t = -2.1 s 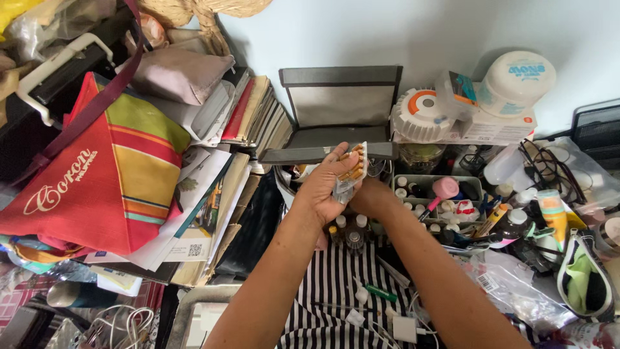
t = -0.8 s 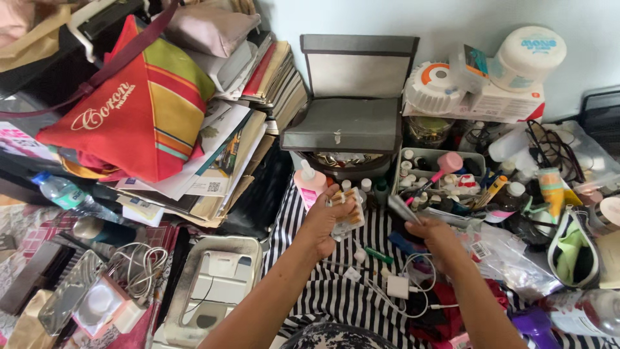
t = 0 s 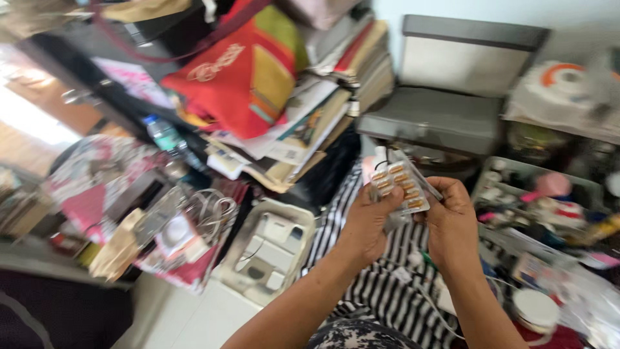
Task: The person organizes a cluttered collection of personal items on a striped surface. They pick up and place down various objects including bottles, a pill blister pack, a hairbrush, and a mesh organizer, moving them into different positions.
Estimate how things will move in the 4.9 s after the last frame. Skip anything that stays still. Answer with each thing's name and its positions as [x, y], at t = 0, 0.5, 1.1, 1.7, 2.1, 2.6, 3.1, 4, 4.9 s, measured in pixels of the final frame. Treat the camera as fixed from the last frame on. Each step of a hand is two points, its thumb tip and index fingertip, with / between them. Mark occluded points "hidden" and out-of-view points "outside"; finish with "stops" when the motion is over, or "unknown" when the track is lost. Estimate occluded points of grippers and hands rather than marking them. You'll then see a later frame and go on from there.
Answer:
blister pack of orange capsules: [398, 189] [258, 185] [129, 181] hidden hidden hidden hidden hidden hidden
slim flat gray packet: [420, 177] [239, 172] hidden hidden hidden hidden hidden hidden hidden
small blue case: [465, 253] [465, 253] [465, 253] [465, 253] [463, 252] [440, 234] [391, 219] [386, 208] [386, 208]
small green tube: [429, 260] [429, 260] [429, 260] [429, 260] [429, 260] [429, 260] [429, 260] [469, 238] hidden
small nail polish bottle: [415, 259] [415, 259] [415, 259] [415, 259] [415, 259] [415, 259] [415, 259] [417, 258] [456, 261]
left hand: [400, 189]/[401, 179] [261, 194]/[231, 183] [135, 180]/[114, 173] [327, 203]/[336, 198] [402, 193]/[369, 166] [385, 186]/[356, 167] [398, 227]/[395, 214] [419, 250]/[423, 246] [451, 257]/[487, 249]
right hand: [423, 192]/[423, 183] [293, 212]/[288, 179] [291, 216]/[289, 217] [402, 248]/[396, 242] [476, 267]/[481, 258] [441, 251]/[457, 234] [414, 219]/[413, 221] [478, 252]/[483, 241] [568, 227]/[570, 228]

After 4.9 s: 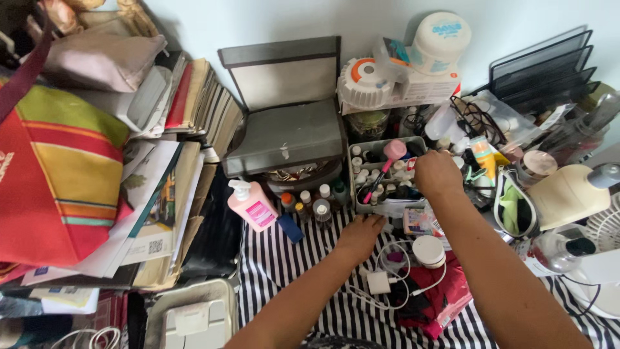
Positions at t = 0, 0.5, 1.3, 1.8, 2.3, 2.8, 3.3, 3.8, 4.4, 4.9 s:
small nail polish bottle: [367, 242] [381, 233] [391, 187] [388, 186] hidden hidden hidden hidden hidden hidden
small white jar with purple label: [428, 251] [428, 251] [428, 251] [428, 251] [428, 251] [428, 251] [428, 251] [425, 247] [433, 131] [425, 63]
left hand: [362, 242]/[383, 219] [374, 238]/[378, 225] [391, 198]/[386, 189] [390, 196]/[384, 186] [388, 214]/[398, 198] [382, 215]/[384, 215] [378, 216]/[384, 210] [371, 238]/[377, 233] [377, 130]/[363, 99] [402, 81]/[389, 41]
right hand: [424, 174]/[425, 173] [424, 171]/[425, 171] [416, 178]/[421, 177] [428, 195]/[423, 184] [426, 171]/[430, 165] [393, 196]/[393, 191] [392, 202]/[387, 195] [416, 264]/[427, 232] [423, 145]/[434, 114] [405, 82]/[434, 56]

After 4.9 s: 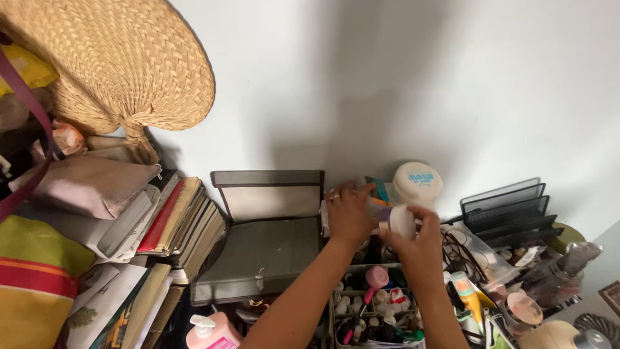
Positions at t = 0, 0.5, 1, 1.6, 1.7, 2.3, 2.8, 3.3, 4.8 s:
small white jar with purple label: [398, 222] [456, 205] [429, 203] [429, 182] [428, 181] [430, 182] [361, 172] [366, 165] [366, 165]
clear plastic box with teal and orange label: [376, 192] [369, 191] [357, 192] [360, 193] [360, 192] [358, 191] [345, 182] [354, 193] [347, 193]
left hand: [383, 220]/[370, 185] [376, 214]/[358, 189] [371, 214]/[347, 192] [371, 216]/[346, 188] [371, 217]/[343, 185] [357, 204]/[341, 182] [355, 204]/[337, 182] [358, 214]/[337, 183] outside
right hand: [383, 232]/[409, 210] [452, 198]/[475, 203] [431, 198]/[452, 200] [418, 180]/[448, 171] [416, 180]/[446, 169] [414, 183]/[444, 168] [354, 184]/[363, 171] [382, 204]/[379, 186] outside

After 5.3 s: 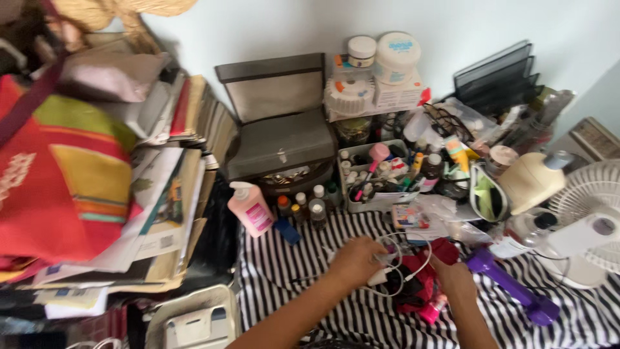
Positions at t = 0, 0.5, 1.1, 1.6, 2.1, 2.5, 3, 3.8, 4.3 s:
dark red cloth: [426, 273] [435, 227] [187, 340] outside outside hidden hidden hidden hidden
white charger with cable: [377, 277] [377, 277] [377, 277] [377, 277] [377, 277] [377, 277] [377, 277] [410, 112] [332, 91]
left hand: [384, 269]/[385, 257] [406, 282]/[393, 229] outside/[185, 325] outside outside [96, 276]/[87, 262] [263, 278]/[275, 276] [385, 146]/[385, 125] [332, 108]/[350, 105]
right hand: [427, 266]/[429, 253] [401, 219]/[401, 207] [307, 194]/[314, 186] unknown

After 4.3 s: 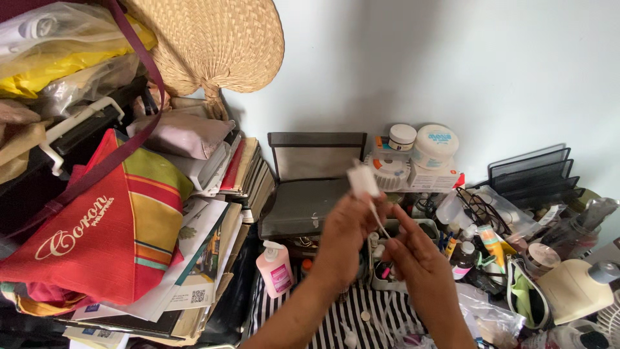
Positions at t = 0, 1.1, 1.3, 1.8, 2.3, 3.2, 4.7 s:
white charger with cable: [363, 181] [377, 243] [371, 240] [369, 251] [351, 227] [371, 258] [370, 254]
left hand: [362, 197]/[378, 195] [373, 233]/[387, 225] [359, 230]/[375, 225] [357, 240]/[373, 232] [337, 224]/[348, 214] [359, 255]/[372, 239] [370, 263]/[374, 236]
right hand: [393, 245]/[394, 219] [389, 226]/[380, 223] [390, 227]/[382, 216] [385, 229]/[379, 225] [368, 256]/[363, 242] [387, 240]/[385, 236] [392, 248]/[387, 237]

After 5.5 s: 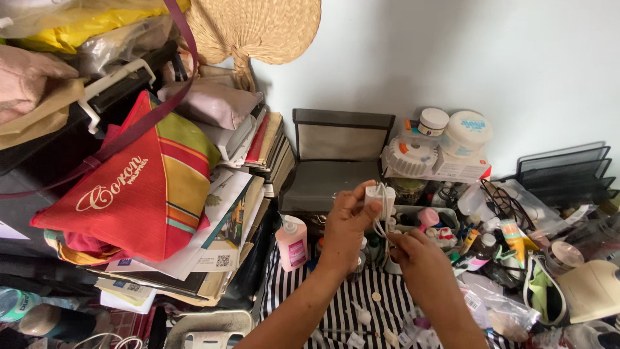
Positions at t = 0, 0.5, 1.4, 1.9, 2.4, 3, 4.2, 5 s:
gray fabric organizer lid: [327, 186] [327, 186] [327, 186] [327, 186] [327, 186] [327, 186] [341, 168] [342, 145]
white charger with cable: [380, 202] [397, 239] [389, 200] [407, 222] [401, 229] [395, 194] [379, 214] hidden
left hand: [377, 201]/[376, 186] [402, 247]/[403, 220] [392, 204]/[386, 184] [406, 229]/[409, 202] [392, 229]/[399, 218] [378, 195]/[390, 179] [322, 157]/[331, 159] [300, 124]/[310, 135]
right hand: [392, 250]/[388, 235] [434, 221]/[429, 214] [404, 261]/[403, 248] [455, 249]/[447, 238] [428, 201]/[424, 199] [401, 215]/[396, 195] [383, 218]/[381, 209] [296, 164]/[285, 158]

